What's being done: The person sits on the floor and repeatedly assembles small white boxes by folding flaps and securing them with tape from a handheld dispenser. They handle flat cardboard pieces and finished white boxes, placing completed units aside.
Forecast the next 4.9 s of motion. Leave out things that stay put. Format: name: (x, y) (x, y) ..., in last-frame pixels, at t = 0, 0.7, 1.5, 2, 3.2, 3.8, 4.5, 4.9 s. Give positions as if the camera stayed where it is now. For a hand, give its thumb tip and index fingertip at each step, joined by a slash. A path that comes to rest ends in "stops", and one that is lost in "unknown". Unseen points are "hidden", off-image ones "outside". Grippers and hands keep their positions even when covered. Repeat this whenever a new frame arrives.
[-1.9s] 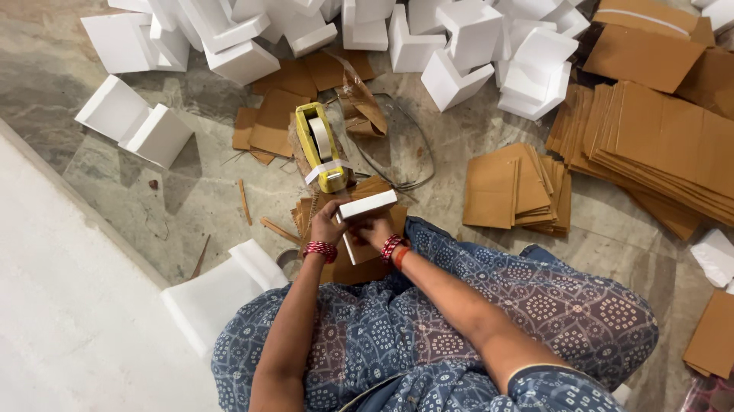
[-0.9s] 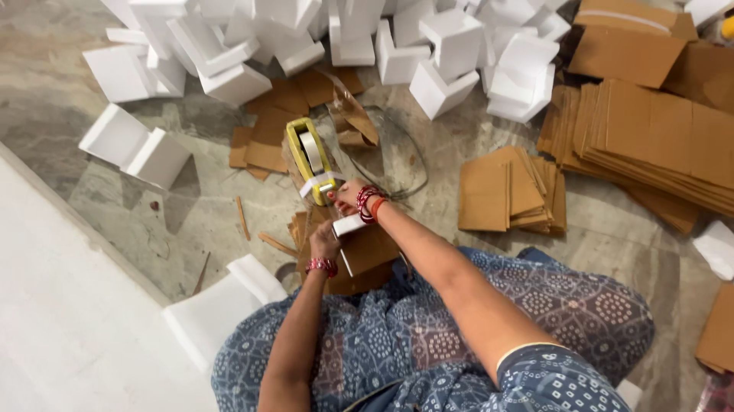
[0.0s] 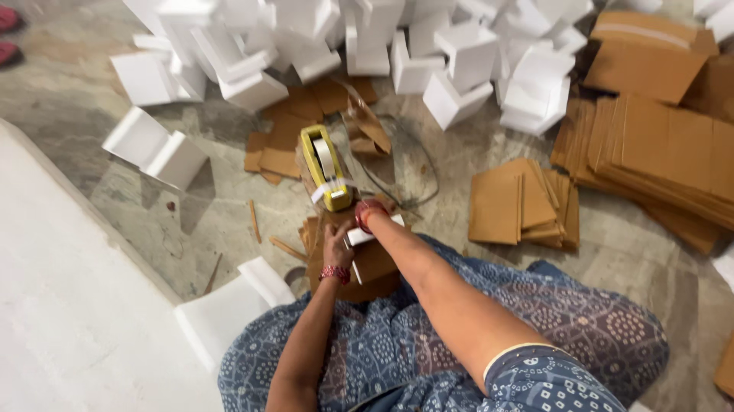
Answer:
white foam corner with cardboard lining: (373, 246) (373, 250) (343, 238) (338, 240) (345, 253) (346, 244) (344, 245) (355, 248)
left hand: (348, 248)/(350, 220) (358, 242)/(349, 219) (327, 235)/(336, 215) (326, 236)/(330, 216) (329, 241)/(335, 227) (336, 242)/(334, 226) (336, 240)/(334, 231) (339, 242)/(341, 229)
right hand: (357, 216)/(364, 215) (371, 238)/(362, 225) (361, 215)/(361, 203) (325, 185)/(332, 187) (356, 202)/(359, 203) (336, 208)/(344, 211) (352, 232)/(341, 206) (351, 240)/(353, 218)

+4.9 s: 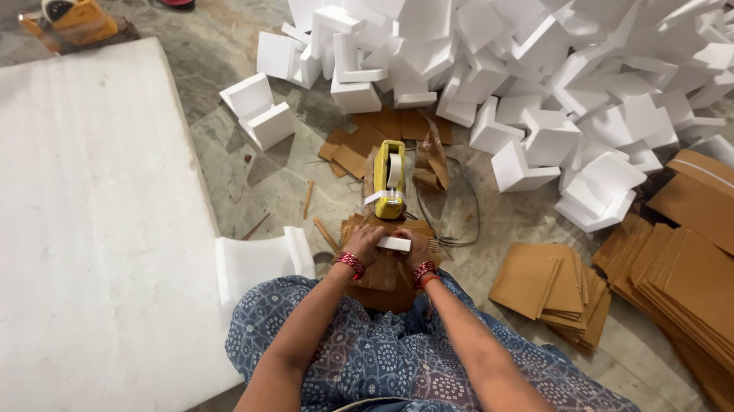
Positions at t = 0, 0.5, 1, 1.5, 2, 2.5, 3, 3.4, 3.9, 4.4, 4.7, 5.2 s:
white foam corner with cardboard lining: (388, 255) (395, 250) (399, 253) (403, 249) (401, 251) (398, 258) (402, 257) (399, 259) (397, 260) (403, 258) (399, 236) (397, 241)
left hand: (375, 244)/(384, 233) (387, 240)/(388, 224) (391, 241)/(387, 224) (387, 242)/(391, 226) (392, 244)/(389, 229) (391, 246)/(383, 233) (390, 249)/(386, 237) (391, 249)/(385, 228) (376, 248)/(390, 239) (391, 246)/(387, 230) (381, 246)/(378, 222) (377, 243)/(380, 224)
right hand: (387, 247)/(397, 228) (416, 199)/(416, 192) (384, 192)/(388, 195) (392, 262)/(391, 264) (393, 243)/(390, 239) (387, 203)/(387, 207) (379, 216)/(383, 223) (383, 235)/(394, 236) (389, 227)/(398, 226) (396, 246)/(395, 234) (408, 260)/(417, 233) (384, 183)/(390, 189)

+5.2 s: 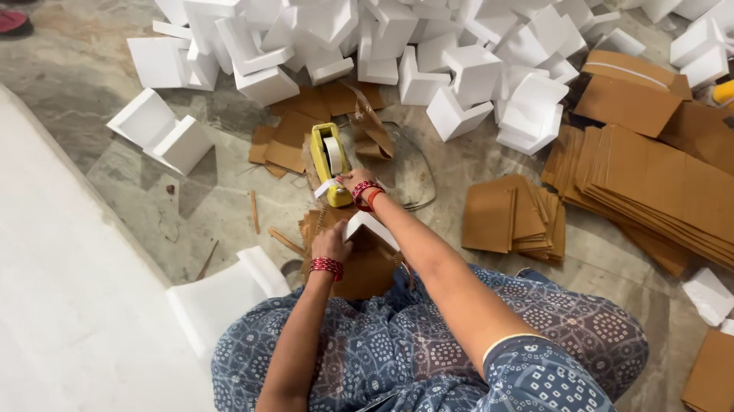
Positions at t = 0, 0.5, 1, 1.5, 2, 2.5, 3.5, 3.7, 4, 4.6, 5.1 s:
white foam corner with cardboard lining: (367, 231) (362, 227) (372, 232) (373, 232) (373, 241) (376, 249) (385, 249) (379, 237) (378, 216) (380, 224) hidden
left hand: (348, 240)/(345, 220) (349, 238)/(345, 217) (351, 237)/(348, 217) (357, 238)/(347, 220) (355, 245)/(346, 229) (354, 243)/(351, 232) (378, 253)/(383, 242) (364, 239)/(352, 230) (360, 231)/(345, 226) (354, 239)/(353, 238) (336, 249)/(318, 235)
right hand: (334, 176)/(342, 179) (367, 230)/(367, 234) (371, 252)/(366, 249) (355, 246)/(360, 231) (351, 198)/(353, 201) (353, 222)/(363, 220) (398, 231)/(410, 214) (422, 208)/(426, 194) (388, 240)/(377, 240) (396, 232)/(393, 196) (539, 75)/(553, 46)

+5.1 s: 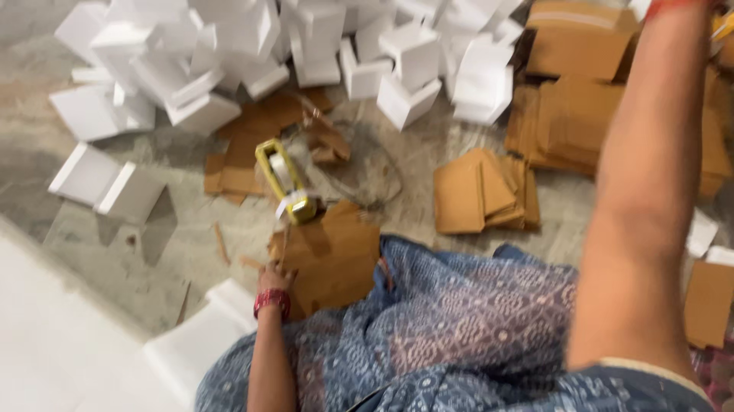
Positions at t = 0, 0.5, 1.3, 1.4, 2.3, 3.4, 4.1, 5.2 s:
white foam corner piece: (406, 102) (406, 102) (368, 203) (368, 218) (358, 217) (302, 249) (307, 239) (321, 260)
creased brown cardboard sheet: (459, 197) (459, 197) (459, 197) (459, 197) (459, 197) (459, 197) (459, 197) (421, 198)
left hand: (294, 267)/(275, 256) (295, 286)/(258, 260) (293, 277)/(255, 251) (289, 272)/(251, 252) (293, 277)/(277, 263) (266, 254)/(270, 264) (302, 250)/(279, 238) (296, 251)/(296, 238)
right hand: (448, 58)/(453, 27) (384, 134)/(388, 99) (384, 226)/(387, 212) (397, 244)/(390, 221) (360, 236)/(372, 221) (284, 273)/(305, 249) (307, 279)/(296, 262) (402, 218)/(419, 204)

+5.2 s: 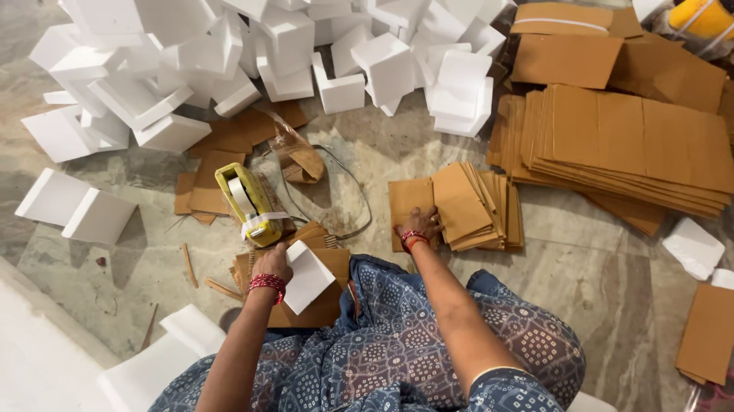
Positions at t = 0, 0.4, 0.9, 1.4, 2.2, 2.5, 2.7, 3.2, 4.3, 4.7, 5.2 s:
white foam corner piece: (306, 276) (307, 275) (308, 273) (309, 272) (310, 267) (310, 270) (305, 274) (313, 274) (311, 261) (299, 263) (294, 267)
creased brown cardboard sheet: (413, 211) (387, 231) (382, 231) (379, 234) (380, 259) (366, 225) (331, 280) (324, 284) (319, 278) (307, 281) (304, 283)
thin bunch of brown cardboard sheets: (412, 217) (389, 238) (385, 237) (379, 241) stops
left hand: (285, 264)/(286, 252) (285, 262)/(287, 250) (286, 261)/(288, 247) (288, 260)/(289, 249) (291, 259)/(291, 248) (293, 260)/(293, 246) (300, 255)/(299, 241) (321, 253)/(309, 240) (296, 253)/(297, 249) (292, 266)/(290, 249) (280, 266)/(280, 249)
right hand: (399, 229)/(418, 213) (384, 256)/(389, 231) (377, 255)/(378, 220) (377, 255)/(378, 219) (375, 266)/(383, 239) (371, 238)/(365, 225) (347, 281)/(337, 268) (324, 254)/(326, 245) (304, 248)/(289, 240) (302, 256)/(297, 243) (301, 264)/(285, 237)

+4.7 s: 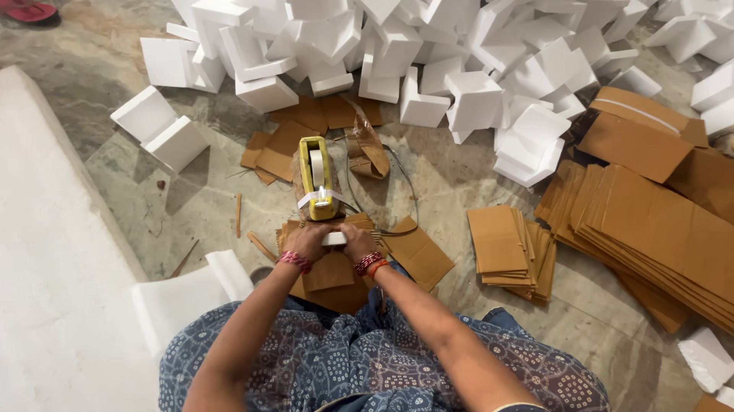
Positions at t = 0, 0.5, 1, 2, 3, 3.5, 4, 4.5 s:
left hand: (328, 248)/(331, 232) (320, 245)/(325, 229) (317, 247)/(326, 231) (318, 250)/(324, 234) (318, 252)/(325, 238) (325, 253)/(323, 245) (331, 255)/(326, 240) (317, 252)/(316, 235)
right hand: (336, 244)/(336, 230) (334, 250)/(327, 221) (324, 195)/(331, 200) (343, 243)/(348, 236) (320, 237)/(335, 237) (333, 238)/(343, 230) (335, 254)/(329, 231) (343, 249)/(342, 236)

